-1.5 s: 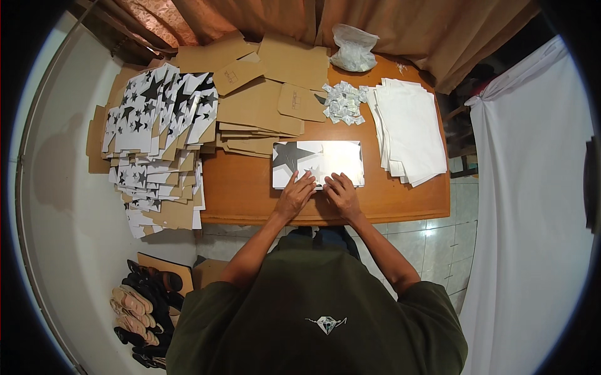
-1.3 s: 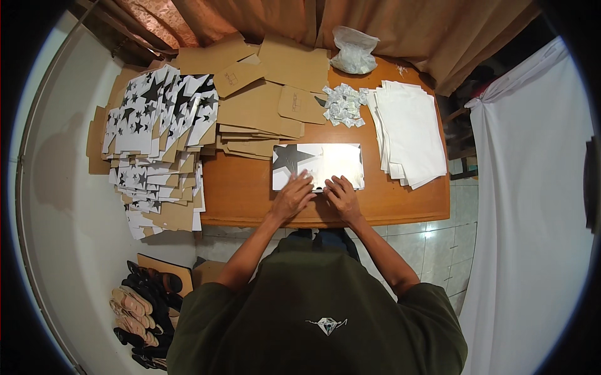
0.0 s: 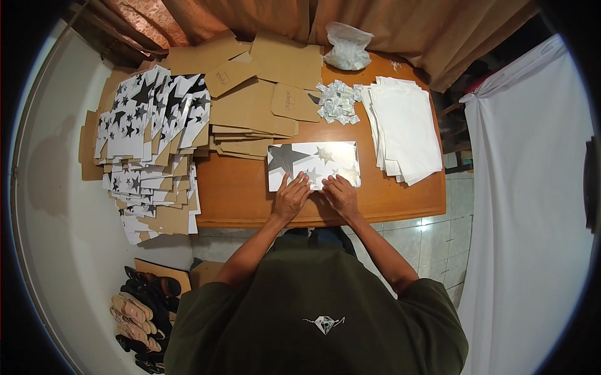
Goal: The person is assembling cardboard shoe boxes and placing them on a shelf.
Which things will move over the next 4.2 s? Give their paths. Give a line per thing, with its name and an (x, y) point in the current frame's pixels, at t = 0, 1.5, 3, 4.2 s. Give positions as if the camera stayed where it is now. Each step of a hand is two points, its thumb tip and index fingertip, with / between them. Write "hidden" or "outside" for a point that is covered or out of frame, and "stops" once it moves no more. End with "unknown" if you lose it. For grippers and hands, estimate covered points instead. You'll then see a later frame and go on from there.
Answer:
closed star-patterned shoe box: (314, 166) (293, 166) (188, 318) hidden
left hand: (310, 192)/(307, 187) (357, 194)/(322, 189) outside unknown
right hand: (323, 191)/(325, 186) (349, 149)/(341, 141) outside unknown

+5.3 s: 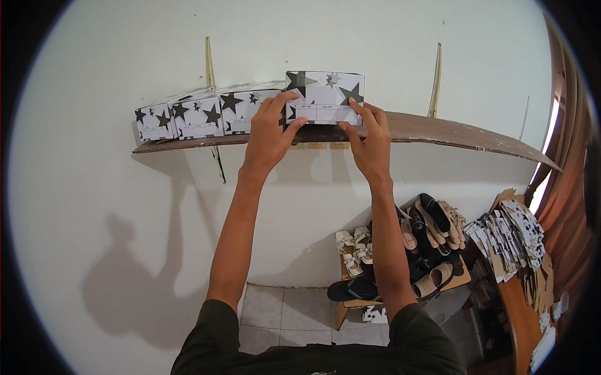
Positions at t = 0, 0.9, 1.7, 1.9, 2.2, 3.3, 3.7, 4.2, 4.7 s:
closed star-patterned shoe box: (324, 97) (321, 105) (268, 97) (268, 97) (268, 97) hidden hidden hidden hidden
star-patterned cardboard box blank: (521, 230) (521, 230) (521, 230) (521, 230) (521, 230) (521, 230) (524, 224) (522, 226) (539, 214)
left hand: (302, 117)/(295, 95) (312, 135)/(313, 119) (414, 285)/(416, 272) (444, 300)/(445, 290) (491, 305)/(492, 294) (522, 247)/(520, 241) (525, 242)/(524, 234) (521, 245)/(522, 240) (548, 215)/(547, 214)
right hand: (343, 123)/(351, 100) (323, 134)/(335, 121) (454, 299)/(464, 287) (477, 317)/(487, 307) (512, 319)/(520, 311) (529, 252)/(532, 248) (528, 242)/(530, 238) (528, 241)/(530, 238) (528, 233)/(539, 230)

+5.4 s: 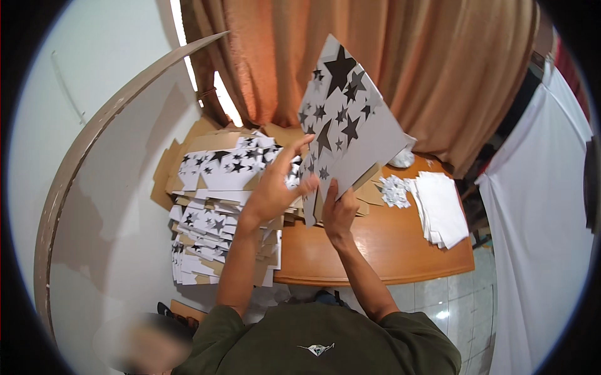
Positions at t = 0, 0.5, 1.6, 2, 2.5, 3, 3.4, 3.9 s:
star-patterned cardboard box blank: (346, 127) (413, 205) (413, 223) (409, 218) (416, 214) (440, 221) (411, 231) (376, 234)
left hand: (319, 186)/(308, 140) (417, 248)/(398, 197) (420, 235)/(410, 215) (391, 219)/(401, 216) (415, 218)/(405, 201) (414, 249)/(410, 212) (397, 258)/(385, 227) (373, 263)/(357, 237)
right hand: (331, 183)/(334, 177) (420, 215)/(409, 200) (420, 229)/(420, 223) (420, 218)/(418, 218) (431, 223)/(431, 227) (469, 215)/(469, 222) (435, 217)/(437, 219) (395, 227)/(401, 222)

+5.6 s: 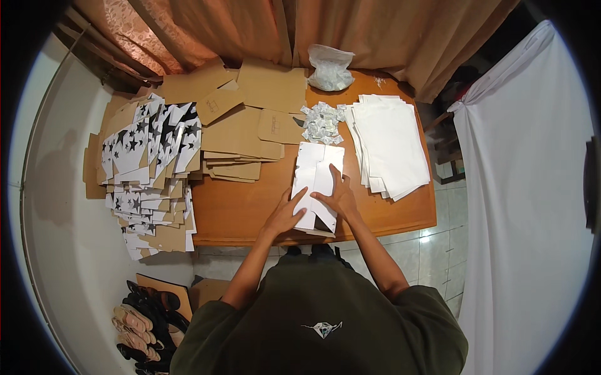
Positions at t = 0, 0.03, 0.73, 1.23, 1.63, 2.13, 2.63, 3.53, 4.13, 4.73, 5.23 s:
star-patterned cardboard box blank: (317, 188) (318, 189) (315, 188) (321, 189) (324, 189) (322, 188) (323, 190) (325, 176) (311, 184) stops
left hand: (312, 222)/(307, 189) (312, 223)/(307, 191) (306, 215)/(301, 199) (311, 213)/(307, 189) (320, 211)/(308, 183) (313, 206)/(303, 180) (300, 203)/(296, 180) (289, 197)/(288, 169) (284, 196)/(282, 169) (305, 207)/(300, 179) (310, 208)/(302, 179)
right hand: (312, 196)/(334, 165) (313, 196)/(335, 165) (314, 203)/(333, 165) (311, 187)/(338, 163) (318, 188)/(334, 160) (323, 185)/(337, 156) (323, 197)/(337, 163) (343, 173)/(342, 161) (308, 178)/(327, 152) stops

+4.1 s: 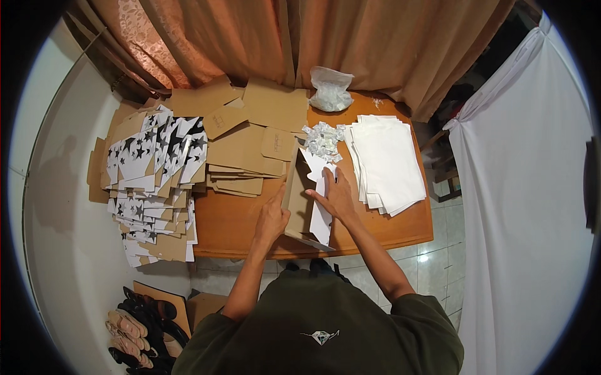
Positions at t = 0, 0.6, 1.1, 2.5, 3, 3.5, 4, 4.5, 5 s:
star-patterned cardboard box blank: (310, 199) (310, 199) (313, 201) (323, 197) (321, 197) stops
left hand: (284, 210)/(283, 184) (304, 221)/(299, 195) (308, 222)/(301, 195) (310, 221)/(299, 196) (310, 221)/(302, 193) (314, 222)/(303, 193) (318, 224)/(306, 195) (320, 223)/(305, 196) (319, 219)/(306, 197)
right hand: (308, 193)/(325, 169) (308, 191)/(324, 169) (309, 194)/(326, 169) (338, 152)/(345, 156) (347, 184)/(363, 165) (323, 194)/(338, 167) (314, 198)/(329, 174) (326, 208)/(332, 188) (326, 229)/(331, 223)

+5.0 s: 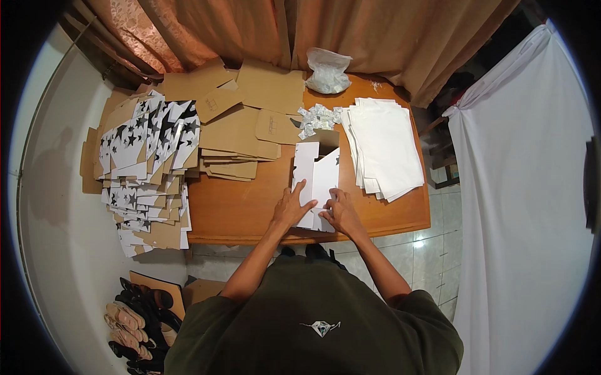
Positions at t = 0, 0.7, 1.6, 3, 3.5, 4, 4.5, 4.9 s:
right hand: (322, 214)/(327, 208) (323, 209)/(329, 205) (323, 208)/(336, 184) (319, 211)/(329, 207) (331, 140)/(343, 116) (322, 173)/(320, 149) (323, 174)/(322, 160) (332, 171)/(317, 163)

